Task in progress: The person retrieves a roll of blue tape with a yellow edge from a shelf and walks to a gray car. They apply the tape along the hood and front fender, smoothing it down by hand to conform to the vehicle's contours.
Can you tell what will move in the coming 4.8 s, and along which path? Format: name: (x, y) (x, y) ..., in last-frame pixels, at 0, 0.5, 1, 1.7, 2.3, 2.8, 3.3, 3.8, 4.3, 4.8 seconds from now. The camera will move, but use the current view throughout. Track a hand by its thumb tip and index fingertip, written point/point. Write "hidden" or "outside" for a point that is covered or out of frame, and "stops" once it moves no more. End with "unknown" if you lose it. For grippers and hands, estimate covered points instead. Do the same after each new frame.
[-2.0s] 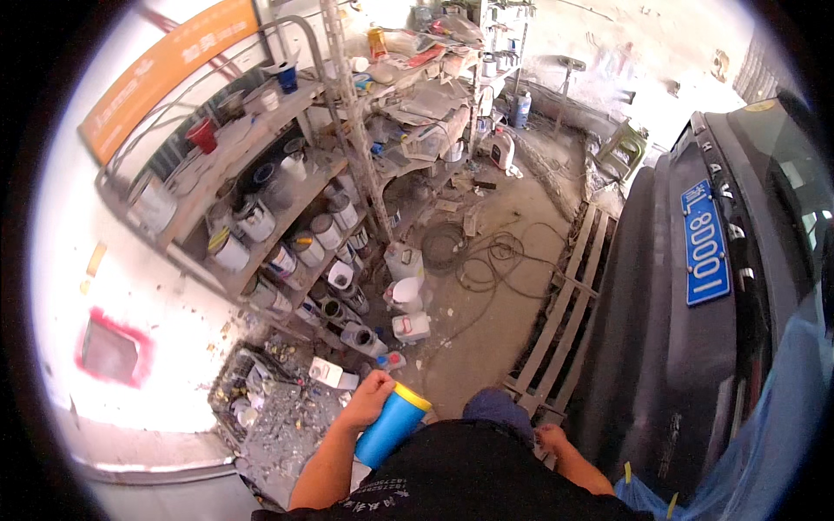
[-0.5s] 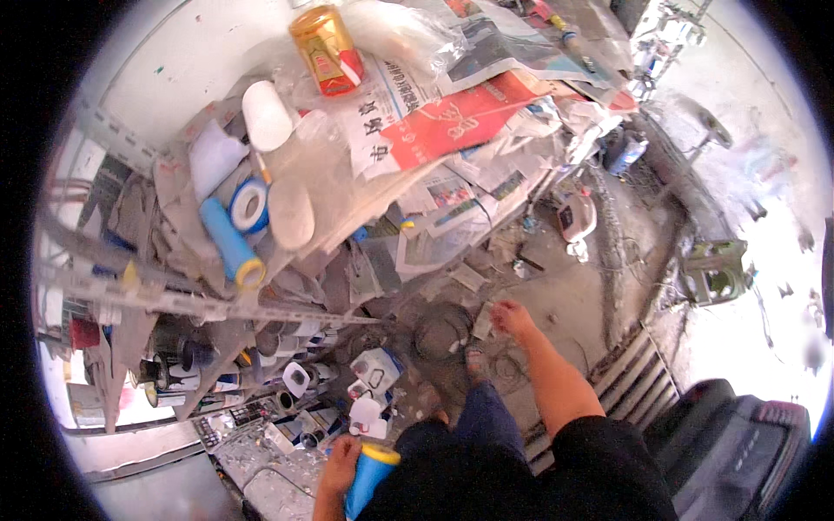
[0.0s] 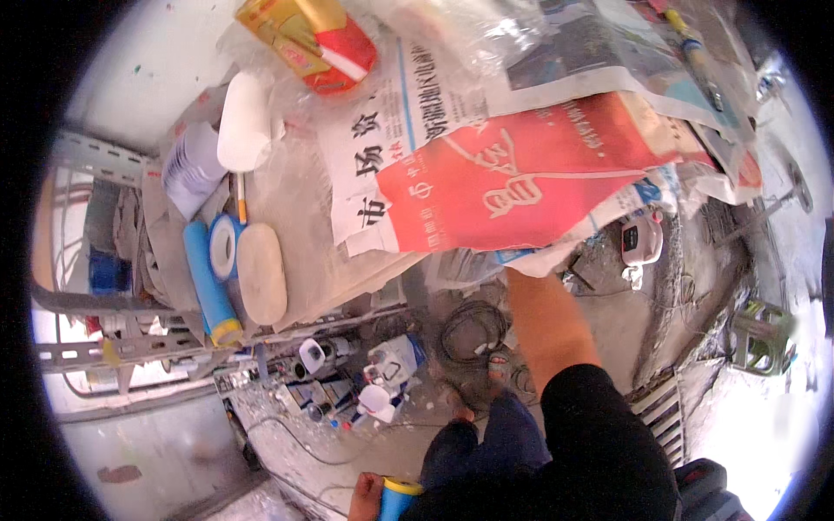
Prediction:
blue masking film roll with yellow tape edge: (397, 500) outside outside outside outside outside outside outside outside outside
left hand: (380, 479)/(380, 482) (392, 489)/(395, 492) (395, 494)/(397, 495) (393, 494)/(395, 497) (385, 506)/(388, 507) outside outside outside outside outside
right hand: (498, 187)/(495, 181) (517, 199)/(516, 174) (514, 209)/(518, 165) (515, 213)/(516, 174) (500, 297)/(503, 275) (367, 493)/(360, 480) outside outside outside outside

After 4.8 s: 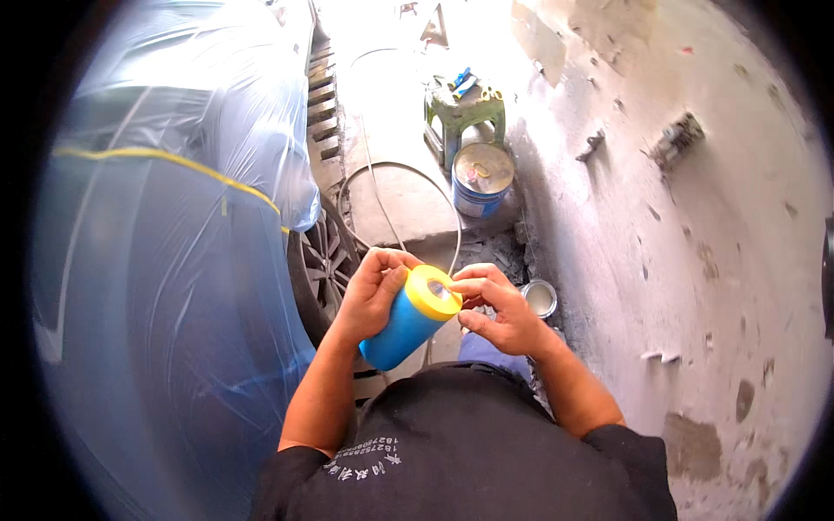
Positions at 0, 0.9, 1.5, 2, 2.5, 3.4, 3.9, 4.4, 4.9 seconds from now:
blue masking film roll with yellow tape edge: (410, 318) (334, 76) (332, 19) outside outside outside outside outside outside
left hand: (404, 271)/(405, 270) (348, 64)/(351, 67) (333, 16)/(335, 18) outside outside outside outside outside outside
right hand: (462, 319)/(451, 289) (364, 63)/(362, 63) (353, 10)/(352, 8) outside outside outside outside outside outside

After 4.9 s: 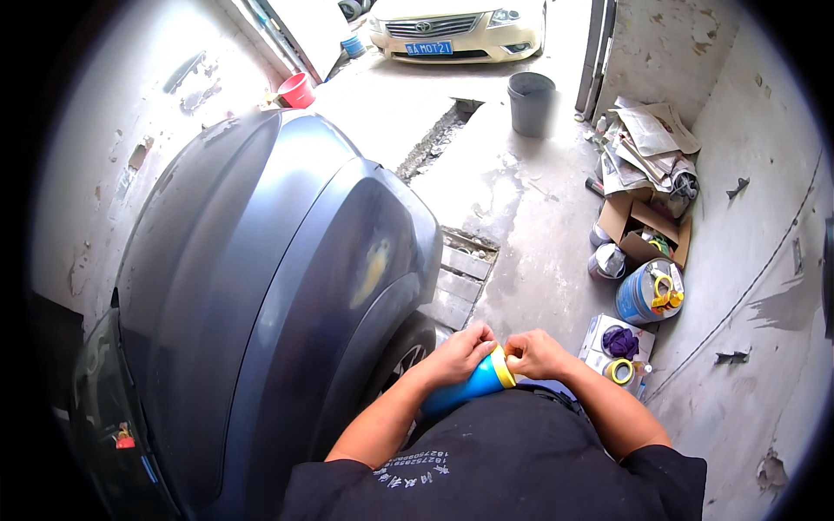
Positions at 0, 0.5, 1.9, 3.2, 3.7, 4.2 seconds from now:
blue masking film roll with yellow tape edge: (470, 380) (488, 245) (463, 126) (373, 129) (296, 125) (294, 127)
left hand: (490, 345)/(488, 341) (485, 212)/(482, 217) (435, 150)/(437, 157) (432, 188)/(435, 189) (437, 219)/(438, 218) (419, 237)/(421, 234)
right hand: (507, 361)/(507, 358) (523, 227)/(515, 220) (452, 123)/(434, 124) (377, 123)/(368, 137) (336, 111)/(326, 116) (347, 117)/(338, 118)

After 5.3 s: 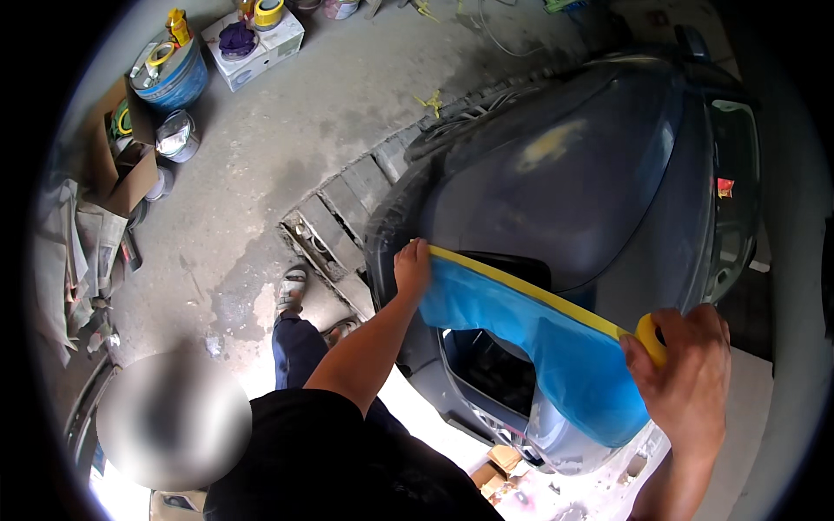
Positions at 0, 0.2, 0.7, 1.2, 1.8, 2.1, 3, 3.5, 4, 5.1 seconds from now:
blue masking film roll with yellow tape edge: (635, 373) (629, 370) (624, 372) (624, 381) (630, 367) (638, 346) (656, 312) (656, 321) (651, 326) (608, 364)
left hand: (425, 245)/(422, 239) (436, 263)/(427, 240) (470, 294)/(458, 259) (472, 298)/(459, 258) (477, 297)/(457, 257) (479, 299)/(458, 258) (479, 297)/(464, 257) (470, 294)/(468, 255) (482, 292)/(487, 258) (504, 298)/(525, 263)
right hand: (631, 334)/(660, 334) (632, 330)/(662, 331) (620, 345)/(652, 339) (606, 362)/(641, 343) (610, 339)/(653, 319) (620, 313)/(664, 304) (649, 265)/(677, 272) (652, 272)/(676, 280) (654, 283)/(675, 288) (622, 333)/(647, 339)

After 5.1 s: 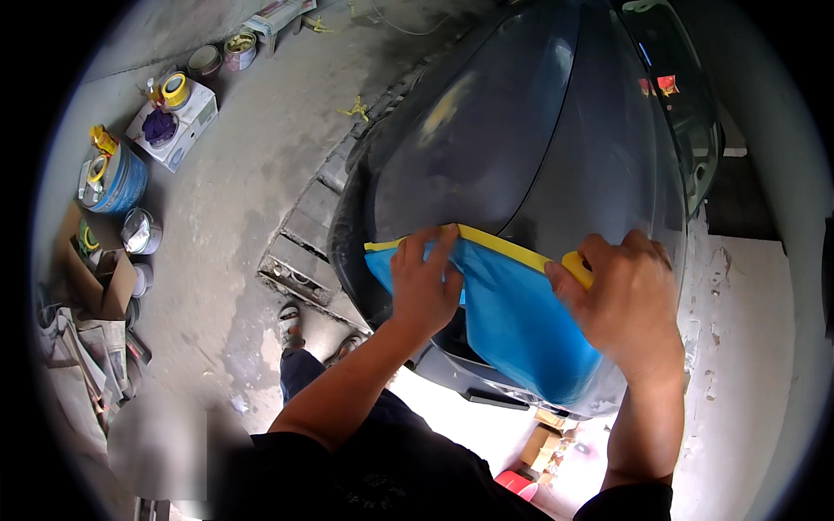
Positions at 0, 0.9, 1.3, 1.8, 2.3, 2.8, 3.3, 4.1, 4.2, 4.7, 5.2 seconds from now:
blue masking film roll with yellow tape edge: (564, 300) (525, 326) (501, 337) (497, 342) (485, 344) (484, 344) (485, 343) (500, 341) (504, 340) (514, 334) (519, 326)
left hand: (447, 269)/(453, 230) (441, 265)/(452, 227) (440, 263)/(455, 225) (456, 256)/(452, 226) (454, 252)/(459, 225) (445, 256)/(464, 233) (444, 265)/(468, 242) (455, 285)/(472, 248) (456, 285)/(471, 248) (463, 279)/(480, 255) (473, 263)/(473, 254)
right hand: (558, 265)/(591, 262) (523, 304)/(556, 307) (501, 320)/(535, 313) (498, 326)/(526, 328) (480, 329)/(511, 328) (474, 332)/(513, 326) (481, 343)/(515, 319) (499, 340)/(528, 316) (502, 338)/(531, 315) (510, 333)/(532, 312) (518, 326)/(536, 310)

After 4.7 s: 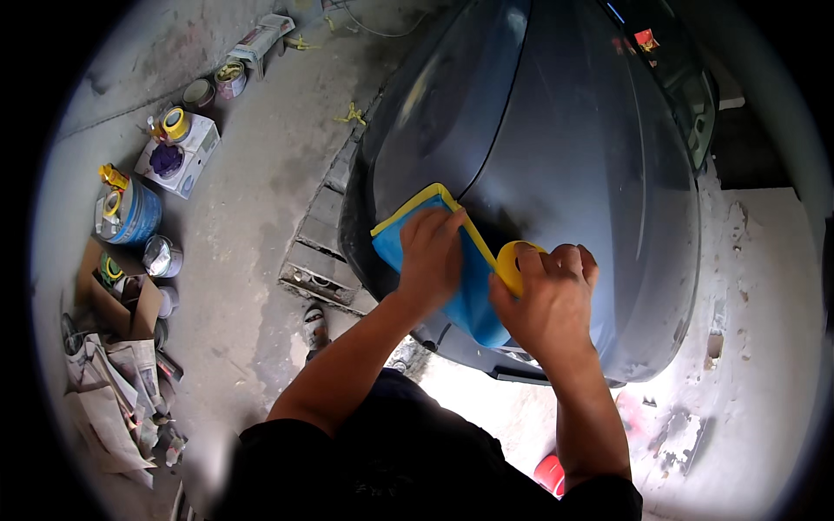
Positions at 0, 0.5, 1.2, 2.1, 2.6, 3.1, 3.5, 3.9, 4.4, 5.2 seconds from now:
blue masking film roll with yellow tape edge: (508, 281) (513, 273) (531, 205) (532, 202) (528, 200) (527, 199) (527, 197) (528, 191) (530, 183) (531, 199)
left hand: (454, 238)/(464, 210) (463, 222)/(460, 213) (456, 209)/(450, 207) (459, 214)/(451, 207) (472, 246)/(460, 209) (465, 239)/(456, 205) (476, 249)/(468, 208) (489, 247)/(471, 202) (494, 249)/(475, 206) (465, 214)/(465, 218)
right hand: (502, 278)/(520, 255) (507, 268)/(522, 250) (519, 174)/(544, 162) (518, 168)/(540, 156) (516, 169)/(536, 160) (515, 169)/(536, 161) (517, 166)/(537, 155) (513, 161)/(536, 149) (512, 149)/(532, 135) (516, 166)/(535, 152)

